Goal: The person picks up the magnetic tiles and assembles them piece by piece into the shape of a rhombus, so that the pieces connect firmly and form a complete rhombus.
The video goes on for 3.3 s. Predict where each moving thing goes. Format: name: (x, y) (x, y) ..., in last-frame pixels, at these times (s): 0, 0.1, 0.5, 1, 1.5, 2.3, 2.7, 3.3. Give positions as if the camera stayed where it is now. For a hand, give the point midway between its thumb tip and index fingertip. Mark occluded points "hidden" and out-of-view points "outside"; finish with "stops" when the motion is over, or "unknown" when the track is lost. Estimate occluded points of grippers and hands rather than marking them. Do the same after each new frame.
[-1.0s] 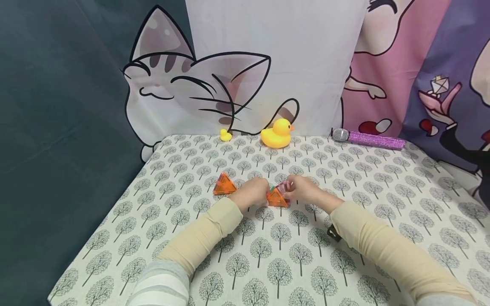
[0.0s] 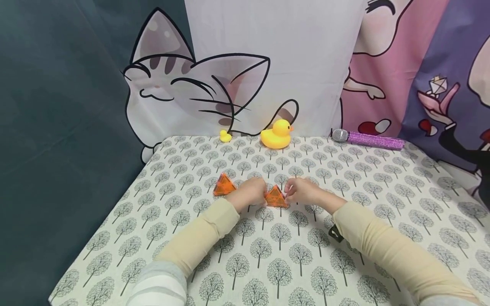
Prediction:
orange magnetic tile pyramid: (224, 186) (224, 186) (224, 186) (226, 186) (235, 190) (252, 194) (257, 195) (261, 195)
left hand: (263, 204) (262, 201) (238, 177) (222, 184) (234, 185) (252, 188) (255, 189) (261, 191)
right hand: (286, 199) (286, 199) (281, 195) stops

